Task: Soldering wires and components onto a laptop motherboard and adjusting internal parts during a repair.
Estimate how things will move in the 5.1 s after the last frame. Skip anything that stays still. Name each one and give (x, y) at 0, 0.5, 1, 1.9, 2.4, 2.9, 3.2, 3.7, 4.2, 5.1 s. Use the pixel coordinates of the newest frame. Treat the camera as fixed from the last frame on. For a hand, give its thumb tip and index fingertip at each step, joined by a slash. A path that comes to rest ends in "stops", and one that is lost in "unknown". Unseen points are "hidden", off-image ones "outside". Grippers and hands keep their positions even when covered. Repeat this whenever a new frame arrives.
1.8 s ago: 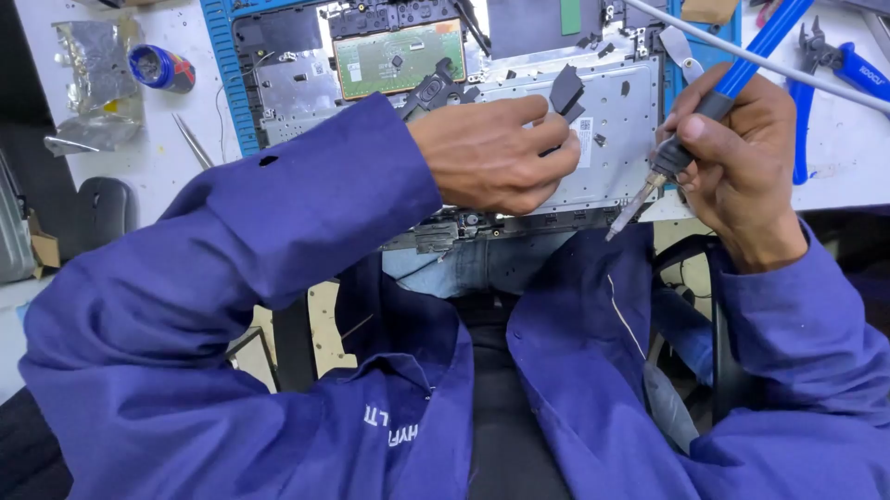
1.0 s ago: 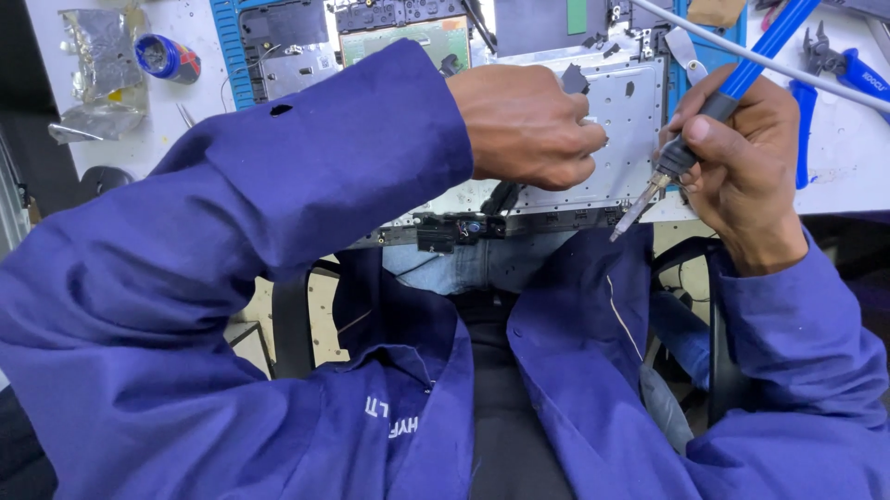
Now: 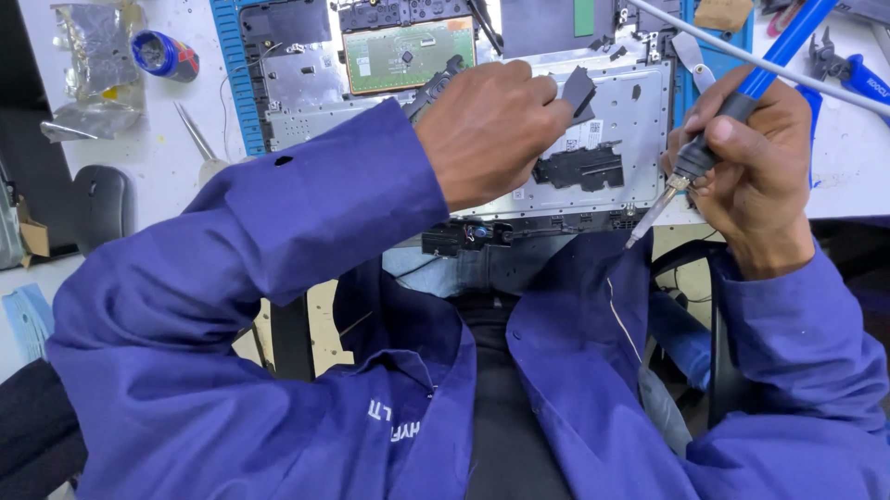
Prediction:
blue-handled soldering iron: (727, 118) (728, 123) (723, 133) (723, 130) (731, 132) (727, 138) (722, 141) (718, 144) (668, 193) (666, 186)
black plastic hinge bracket: (463, 236) (463, 236) (485, 224) (377, 98) (388, 42) hidden hidden hidden hidden hidden
left hand: (527, 115)/(520, 135) (565, 123)/(542, 135) (462, 197)/(501, 221) (375, 115)/(333, 69) (523, 200)/(521, 186) (518, 174)/(517, 166) (523, 192)/(525, 175) (528, 177)/(527, 169) (524, 171)/(520, 173) (518, 165)/(518, 165)
right hand: (706, 123)/(697, 120) (707, 126)/(697, 130) (709, 124)/(700, 124) (709, 124)/(697, 125) (720, 128)/(709, 131) (730, 132)/(708, 134) (727, 132)/(709, 133) (721, 136)/(703, 135) (647, 209)/(640, 192) (645, 203)/(636, 182)

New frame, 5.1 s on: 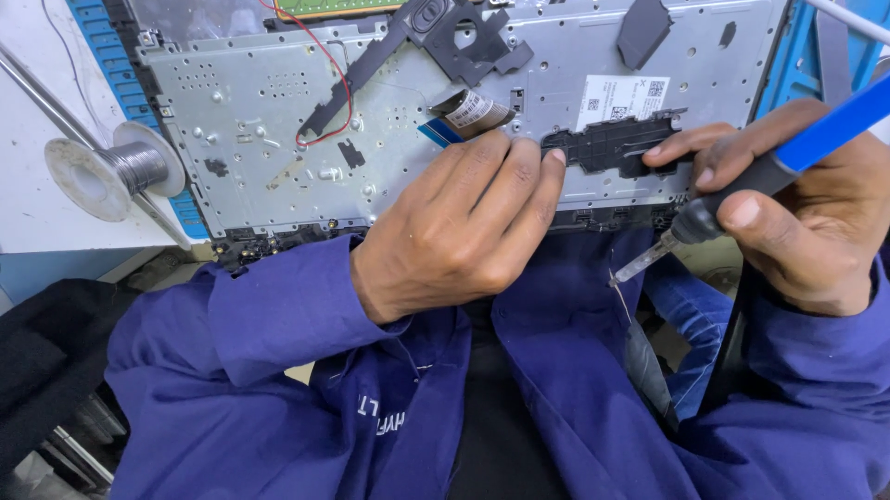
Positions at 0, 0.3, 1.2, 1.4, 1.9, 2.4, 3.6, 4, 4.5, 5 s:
blue-handled soldering iron: (752, 187) (748, 186) (746, 182) (744, 182) (827, 133) (817, 75) (788, 80) stops
left hand: (553, 160)/(552, 159) (555, 161)/(551, 160) (528, 204)/(523, 161) (531, 198)/(522, 169) (519, 196)/(526, 166) (509, 193)/(520, 164) (504, 197)/(518, 156) (505, 200)/(518, 155) (499, 195)/(517, 155) (499, 193)/(517, 153)
right hand: (718, 210)/(706, 173) (718, 207)/(708, 172) (723, 206)/(723, 171) (723, 208)/(723, 172) (866, 146)/(828, 95) (852, 79)/(817, 43) (813, 86)/(784, 60) (790, 72)/(780, 60) (795, 68)/(783, 52) (801, 69)/(782, 53)

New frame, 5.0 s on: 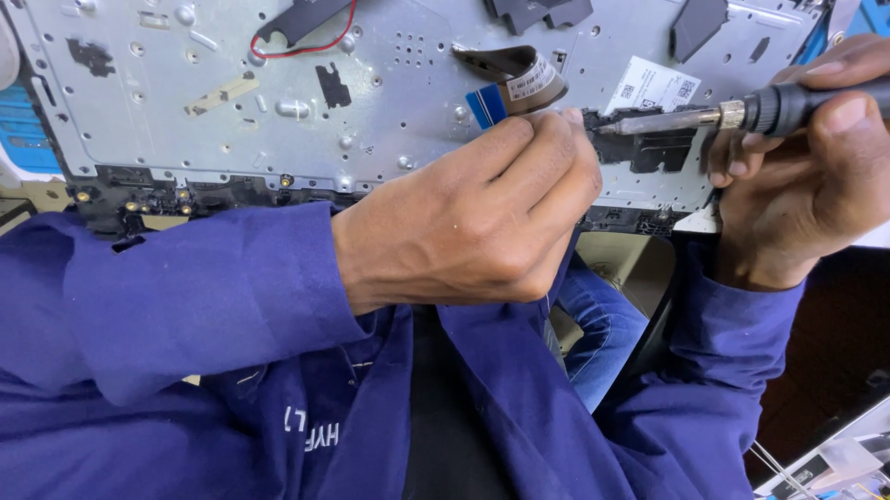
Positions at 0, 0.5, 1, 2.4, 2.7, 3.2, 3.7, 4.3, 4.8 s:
blue-handled soldering iron: (815, 106) (816, 107) (813, 106) (839, 109) (849, 113) (829, 117) (816, 107) stops
left hand: (568, 178)/(576, 132) (569, 175)/(579, 131) (567, 175)/(575, 130) (592, 185)/(589, 141) (605, 196)/(595, 138) (611, 173)/(597, 136) (609, 171)/(592, 142) (601, 169)/(584, 149) (594, 172)/(586, 145)
right hand: (836, 103)/(809, 83) (834, 106)/(811, 87) (836, 104)/(812, 86) (853, 93)/(830, 86) (868, 95)/(850, 93) (848, 103)/(832, 94) (831, 88)/(816, 81) (833, 83)/(818, 84) (826, 100)/(797, 98)

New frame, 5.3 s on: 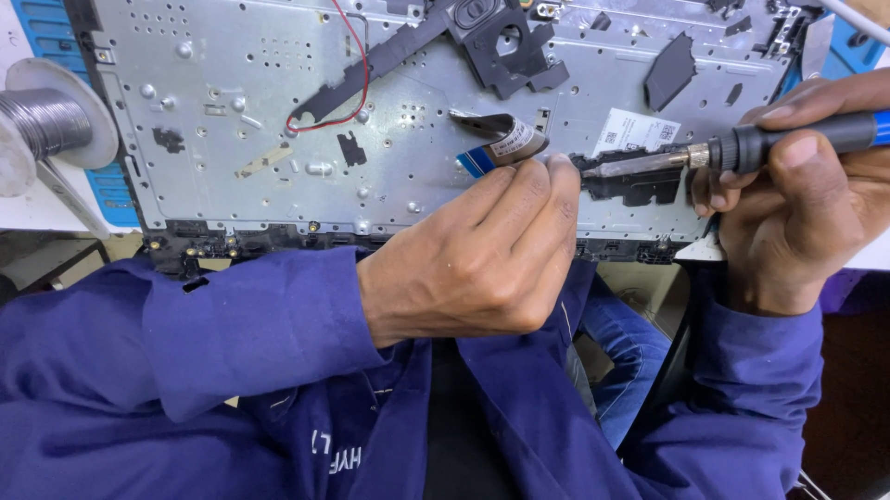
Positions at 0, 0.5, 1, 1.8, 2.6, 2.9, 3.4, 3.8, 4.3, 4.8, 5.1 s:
blue-handled soldering iron: (779, 143) (781, 143) (779, 144) (778, 146) (779, 145) (786, 146) (789, 147) (792, 160) (787, 164) (841, 157) (861, 146)
right hand: (784, 134)/(777, 121) (792, 134)/(779, 124) (786, 135)/(777, 121) (787, 140)/(777, 126) (793, 142)/(780, 126) (800, 141)/(790, 127) (808, 145)/(793, 124) (804, 155)/(792, 139) (789, 155)/(786, 145) outside/(854, 127) outside/(889, 81)

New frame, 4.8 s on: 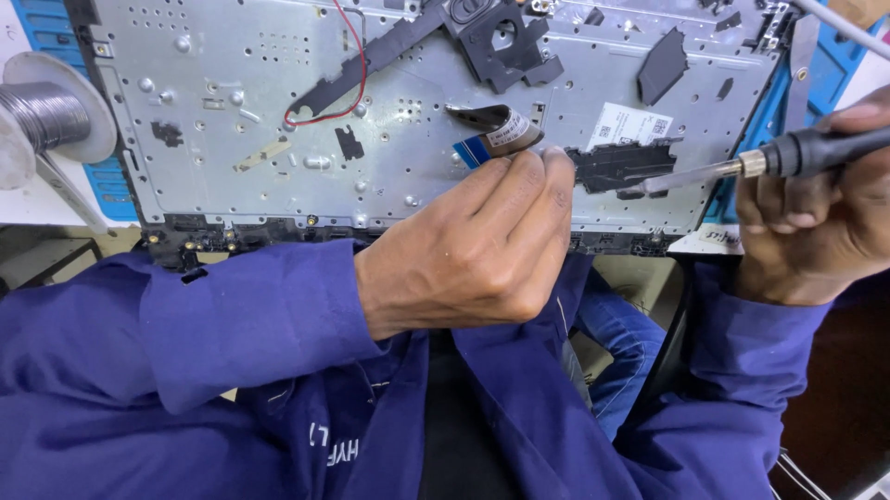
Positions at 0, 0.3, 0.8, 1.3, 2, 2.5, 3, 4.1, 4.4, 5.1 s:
blue-handled soldering iron: (829, 149) (848, 137) (777, 91) (769, 79) (766, 78) (763, 77) (764, 74) (769, 74) (772, 78) (759, 87)
left hand: (558, 203)/(546, 187) (560, 200)/(543, 192) (544, 212)/(537, 195) (543, 219)/(537, 190) (547, 216)/(543, 181) (545, 220)/(539, 186) (544, 221)/(541, 188) (542, 216)/(538, 188) (543, 220)/(542, 190) (545, 212)/(546, 180)
right hand: (882, 162)/(841, 119) outside/(875, 73) (819, 60)/(788, 73) (817, 50)/(782, 58) (823, 48)/(780, 56) (819, 50)/(775, 55) (823, 53)/(779, 51) (828, 49)/(784, 46) (822, 54)/(787, 52) (810, 58)/(774, 64)

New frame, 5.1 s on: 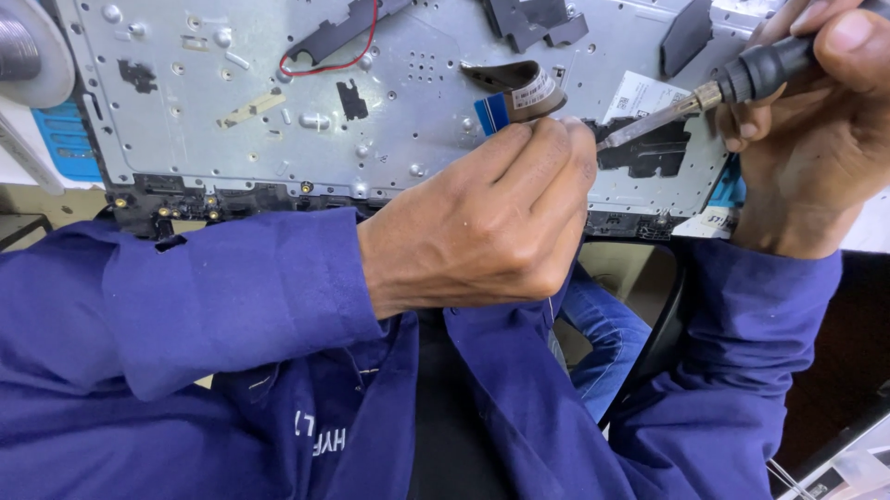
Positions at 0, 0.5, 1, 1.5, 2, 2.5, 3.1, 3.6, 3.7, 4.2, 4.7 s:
right hand: (840, 32)/(800, 39) (848, 40)/(801, 36) (840, 42)/(800, 42) (843, 42)/(802, 40) (845, 44)/(804, 39) (843, 40)/(801, 38) (840, 43)/(801, 44) (845, 40)/(803, 44) (843, 43)/(806, 43) (860, 40)/(817, 35) (855, 41)/(812, 36)

